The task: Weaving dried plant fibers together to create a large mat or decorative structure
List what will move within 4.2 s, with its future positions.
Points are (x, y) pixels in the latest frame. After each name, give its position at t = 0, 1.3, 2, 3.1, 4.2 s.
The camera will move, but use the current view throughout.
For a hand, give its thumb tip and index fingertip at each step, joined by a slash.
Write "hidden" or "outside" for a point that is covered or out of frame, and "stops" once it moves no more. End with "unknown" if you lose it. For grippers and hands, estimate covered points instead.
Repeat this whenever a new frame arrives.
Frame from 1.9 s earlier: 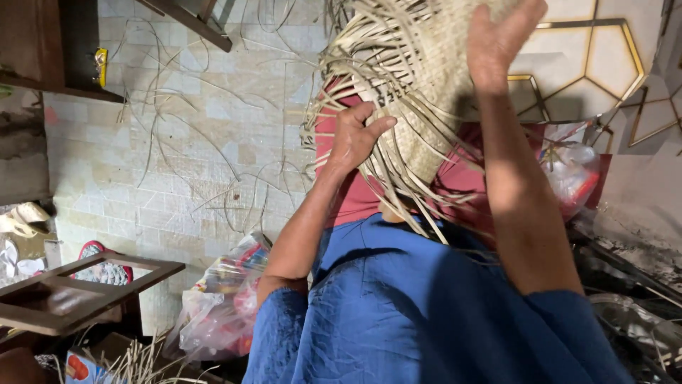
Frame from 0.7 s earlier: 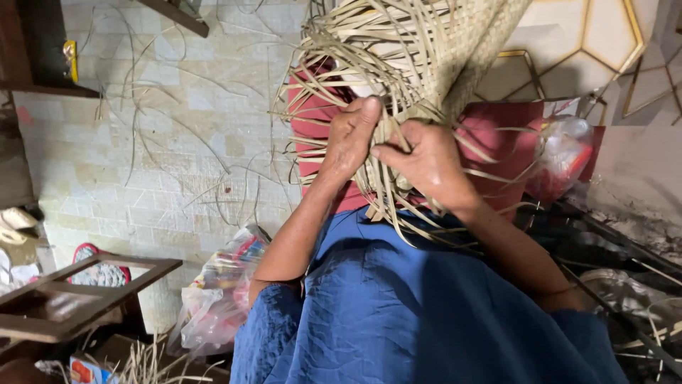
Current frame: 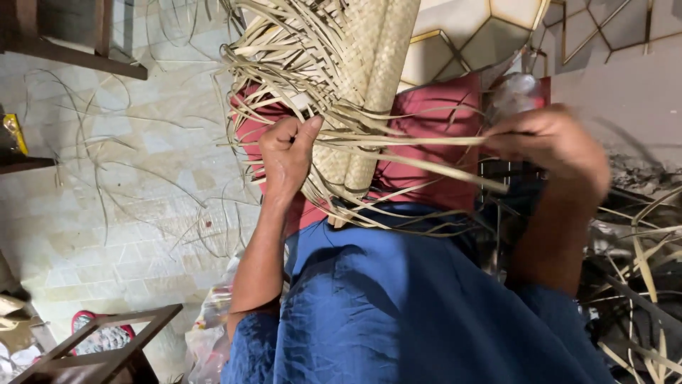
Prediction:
partly woven straw mat with loose strands: (336, 85) (345, 69) (339, 64) (331, 71) (336, 70)
left hand: (317, 120)/(287, 150) (306, 122)/(319, 122) (314, 145)/(310, 116) (137, 185)/(138, 176) (304, 128)/(296, 135)
right hand: (493, 141)/(485, 140) (359, 55)/(391, 9) (337, 99)/(335, 101) (339, 92)/(322, 72) (343, 84)/(332, 55)

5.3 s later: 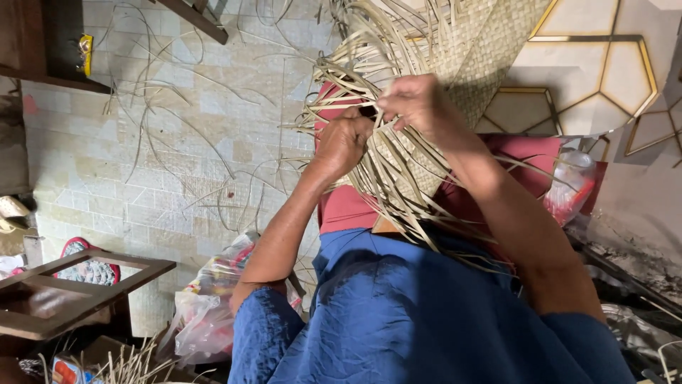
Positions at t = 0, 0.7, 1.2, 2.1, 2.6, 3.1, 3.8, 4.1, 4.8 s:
left hand: (369, 137)/(372, 140) (382, 133)/(378, 136) (379, 133)/(375, 139) (385, 126)/(370, 139) (387, 131)/(369, 137) (384, 132)/(382, 131) (393, 127)/(371, 138) stops
right hand: (377, 107)/(381, 110) (390, 145)/(392, 150) (397, 104)/(385, 105) (388, 134)/(406, 146) (396, 120)/(396, 128) (392, 113)/(394, 117) (397, 142)/(421, 141) (402, 134)/(421, 139) (409, 120)/(416, 128)

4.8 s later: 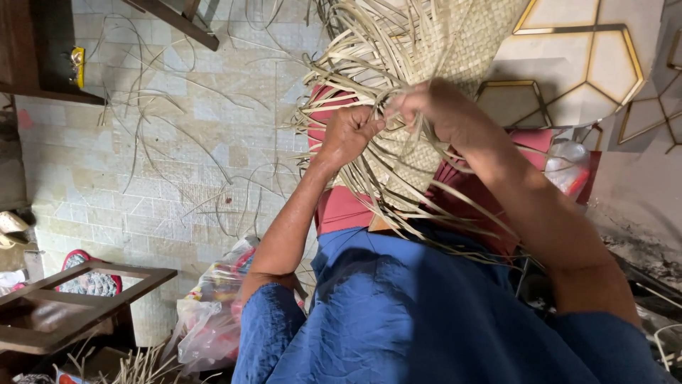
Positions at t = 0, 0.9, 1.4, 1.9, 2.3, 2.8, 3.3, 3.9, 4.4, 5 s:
left hand: (383, 123)/(364, 135) (382, 121)/(364, 132) (386, 120)/(372, 133) (390, 123)/(380, 126) (390, 118)/(384, 121) (389, 123)/(379, 126) (392, 112)/(379, 126) (396, 113)/(390, 121) (391, 118)/(380, 119) (393, 110)/(387, 121)
right hand: (396, 117)/(403, 125) (385, 107)/(388, 112) (386, 135)/(408, 138) (399, 134)/(408, 127) (401, 129)/(421, 133) (398, 101)/(401, 91) (393, 133)/(409, 125) (397, 132)/(411, 119) (399, 85)/(400, 84) (394, 119)/(414, 117)

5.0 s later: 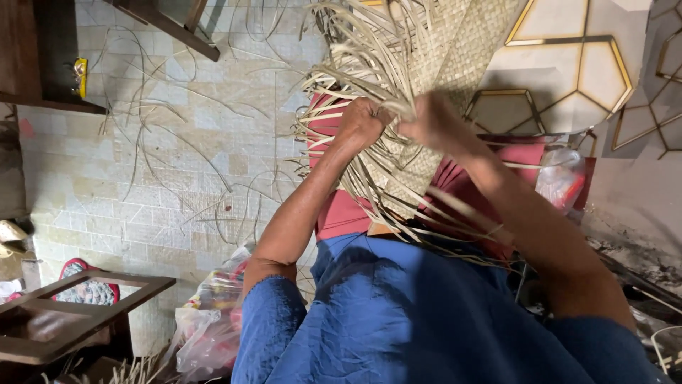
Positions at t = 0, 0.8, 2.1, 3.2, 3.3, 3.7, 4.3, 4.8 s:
left hand: (390, 117)/(385, 127) (397, 110)/(391, 115) (374, 120)/(360, 128) (379, 125)/(367, 116) (396, 130)/(389, 112) (265, 116)/(263, 119) (399, 114)/(384, 113) (366, 131)/(349, 131)
right hand: (391, 126)/(411, 124) (412, 166)/(419, 145) (438, 105)/(435, 97) (406, 108)/(413, 99) (407, 113)/(409, 103) (406, 116)/(400, 97) (415, 104)/(409, 88) (415, 104)/(410, 91)

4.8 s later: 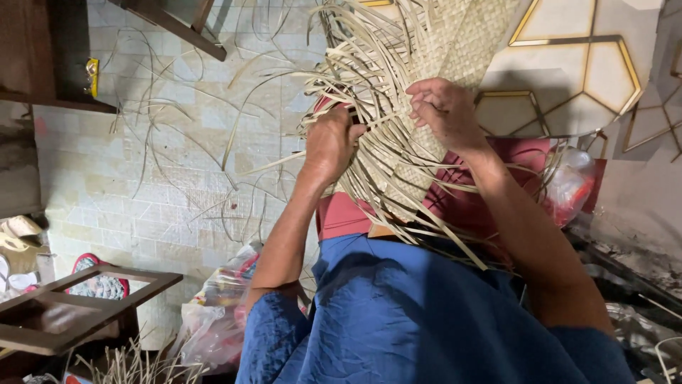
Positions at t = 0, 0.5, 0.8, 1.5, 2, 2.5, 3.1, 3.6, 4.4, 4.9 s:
left hand: (367, 131)/(350, 131) (362, 131)/(360, 138) (356, 131)/(355, 133) (360, 133)/(362, 132) (370, 132)/(368, 134) (370, 135)/(369, 134) (370, 137)/(361, 138) (371, 128)/(364, 139) (377, 126)/(364, 139) (380, 131)/(359, 136)
right hand: (415, 104)/(411, 91) (414, 105)/(410, 92) (413, 105)/(409, 91) (357, 118)/(361, 118) (378, 150)/(383, 155) (380, 145)/(387, 153) (378, 109)/(364, 109) (381, 137)/(386, 136) (387, 137)/(401, 138) (380, 99)/(381, 104)

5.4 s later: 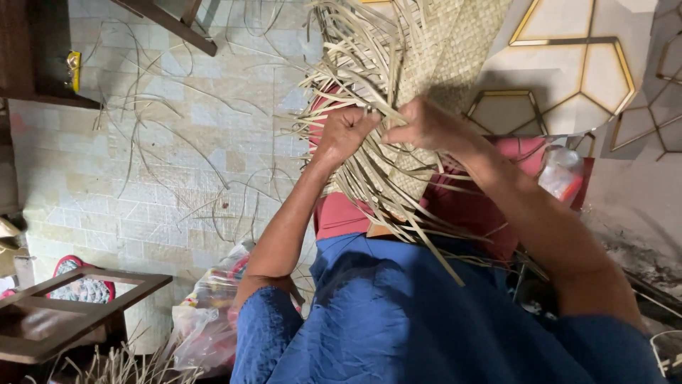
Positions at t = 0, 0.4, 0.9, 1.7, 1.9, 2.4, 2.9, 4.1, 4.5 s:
left hand: (373, 120)/(367, 134) (380, 123)/(361, 135) (381, 123)/(364, 134) (382, 121)/(374, 131) (385, 120)/(371, 132) (392, 121)/(376, 129) (386, 122)/(369, 124) (388, 108)/(383, 113) (389, 116)/(381, 121)
right hand: (382, 137)/(400, 135) (388, 140)/(406, 139) (391, 124)/(404, 132) (389, 116)/(398, 111) (389, 131)/(408, 130) (391, 136)/(412, 133) (392, 89)/(398, 90) (394, 122)/(412, 114) (397, 126)/(411, 128)

